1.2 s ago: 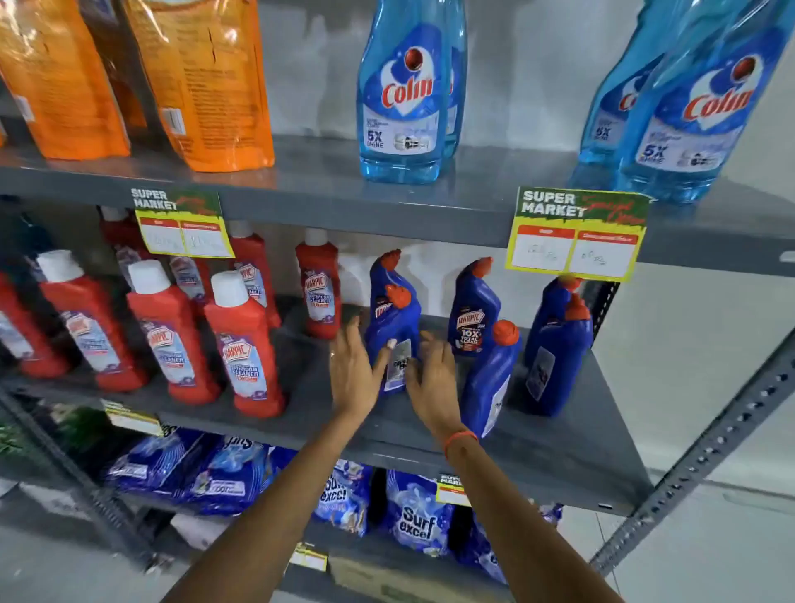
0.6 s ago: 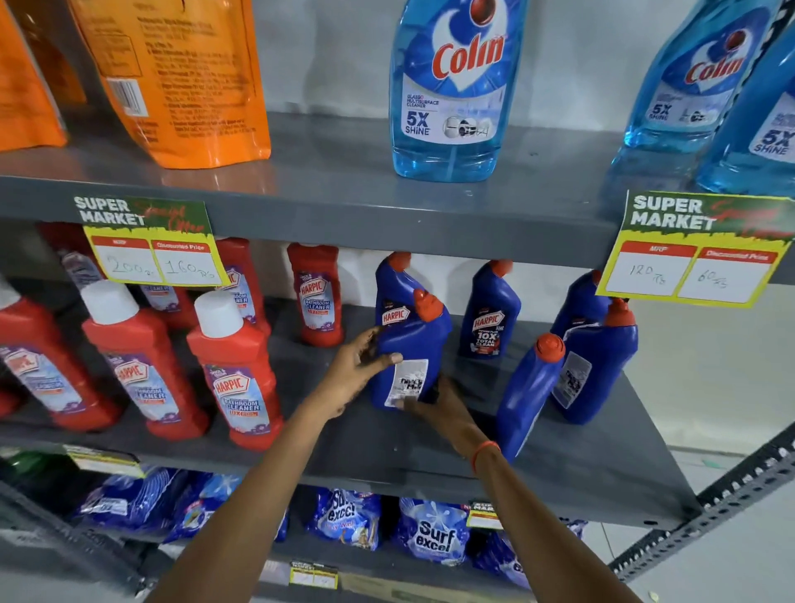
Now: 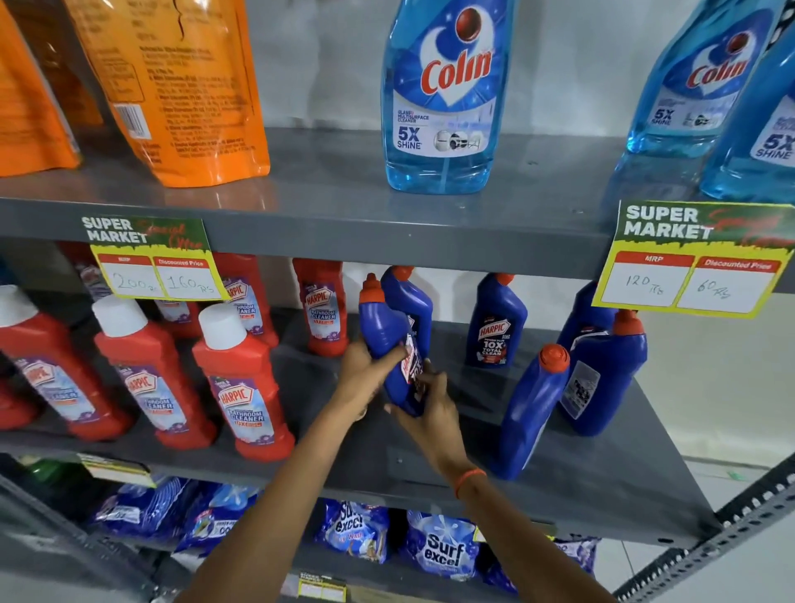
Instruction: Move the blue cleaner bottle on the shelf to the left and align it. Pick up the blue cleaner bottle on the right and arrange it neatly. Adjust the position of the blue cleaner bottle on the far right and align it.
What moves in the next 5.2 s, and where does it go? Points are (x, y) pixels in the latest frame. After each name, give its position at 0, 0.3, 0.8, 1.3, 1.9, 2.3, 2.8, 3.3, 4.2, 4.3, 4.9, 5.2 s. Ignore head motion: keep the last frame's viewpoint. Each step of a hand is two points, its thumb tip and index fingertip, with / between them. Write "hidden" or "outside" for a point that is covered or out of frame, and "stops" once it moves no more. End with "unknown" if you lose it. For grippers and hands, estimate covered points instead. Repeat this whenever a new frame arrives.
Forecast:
blue Harpic cleaner bottle: (393, 348) (397, 354) (377, 360) stops
blue Harpic cleaner bottle: (532, 412) (532, 412) (532, 412) (532, 412) (530, 407) (519, 388) (491, 362) (499, 377) (495, 386) stops
left hand: (408, 353)/(397, 338) (395, 357)/(389, 334) (371, 367)/(367, 334) (411, 358)/(364, 312) (562, 424)/(531, 388) (526, 391)/(523, 365) (530, 356)/(493, 339) (501, 383)/(492, 354) (573, 406)/(505, 336) (601, 413)/(548, 341) (611, 364)/(593, 341) (629, 345)/(584, 339)
right hand: (387, 408)/(417, 376) (389, 405)/(410, 358) (382, 399)/(398, 365) (433, 365)/(452, 332) (555, 418)/(540, 400) (520, 445)/(516, 412) (495, 421)/(513, 380) (492, 426)/(510, 388) (545, 431)/(572, 394) (569, 429)/(602, 399) (603, 416)/(619, 392) (614, 416)/(634, 380)

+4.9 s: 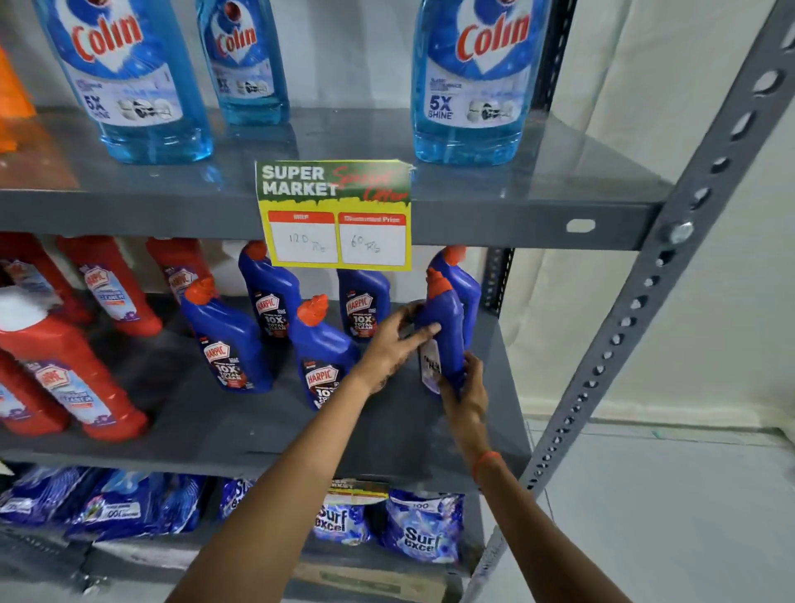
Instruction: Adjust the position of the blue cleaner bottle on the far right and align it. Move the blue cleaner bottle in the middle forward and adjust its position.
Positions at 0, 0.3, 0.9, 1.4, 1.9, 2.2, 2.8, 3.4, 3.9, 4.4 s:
blue Harpic cleaner bottle: (323, 356) (323, 356) (323, 356) (323, 356) (323, 356) (323, 356) (323, 356) (323, 356) (343, 383) (342, 395)
blue Harpic cleaner bottle: (441, 336) (423, 345) (445, 334) (442, 342) (449, 352) (461, 388) (462, 394) stops
left hand: (435, 329)/(428, 309) (436, 309)/(410, 306) (447, 311)/(445, 299) (440, 338)/(435, 321) (437, 381)/(433, 363) (444, 424)/(439, 402) (451, 435)/(434, 397) (317, 392)/(294, 357) (327, 424)/(325, 404) (323, 439)/(318, 414)
right hand: (437, 379)/(453, 356) (427, 377)/(455, 342) (448, 376)/(456, 347) (459, 371)/(456, 340) (472, 394)/(466, 371) (485, 431)/(480, 406) (483, 437)/(490, 408) (335, 375)/(355, 356) (350, 401)/(346, 395) (346, 417)/(356, 405)

